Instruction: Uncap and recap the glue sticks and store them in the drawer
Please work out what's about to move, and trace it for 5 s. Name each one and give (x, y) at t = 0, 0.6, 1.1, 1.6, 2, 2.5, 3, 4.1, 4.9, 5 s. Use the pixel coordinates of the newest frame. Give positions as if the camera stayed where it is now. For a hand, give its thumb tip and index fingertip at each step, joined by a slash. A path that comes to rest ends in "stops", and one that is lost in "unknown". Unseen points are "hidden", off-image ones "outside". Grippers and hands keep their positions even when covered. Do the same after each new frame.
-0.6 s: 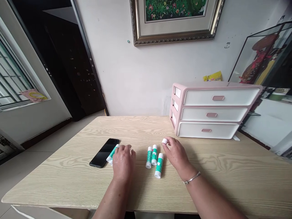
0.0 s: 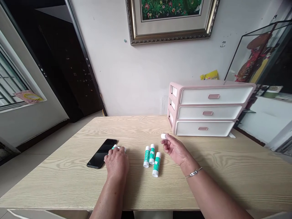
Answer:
green and white glue stick: hidden (140, 148) (141, 150) (144, 152) (140, 150) (128, 154) (135, 149) (141, 157) stops
green and white glue stick: hidden (118, 155) (118, 155) (118, 155) (118, 155) (118, 155) (118, 155) (124, 151) (136, 147) (138, 149)
white glue stick cap: (164, 136) (160, 141) (154, 146) (150, 150) (147, 150) (136, 151) (142, 147) (143, 149) hidden hidden
white glue stick cap: hidden hidden (177, 149) (177, 149) (177, 149) (177, 149) (177, 149) hidden (156, 143) (154, 144)
left hand: (123, 154)/(123, 152) (143, 150)/(143, 145) (149, 155)/(150, 150) (150, 158)/(151, 152) (147, 150)/(148, 160) (135, 148)/(136, 162) (143, 149)/(141, 155) (127, 154)/(125, 148) (143, 151)/(144, 145) (144, 152)/(146, 146)
right hand: (167, 134)/(163, 136) (162, 140)/(159, 137) (156, 144)/(154, 144) (152, 149)/(151, 147) (151, 153)/(148, 147) (159, 142)/(158, 145) (178, 132)/(176, 134) (175, 141)/(174, 142) (158, 142)/(155, 140) (155, 144)/(153, 141)

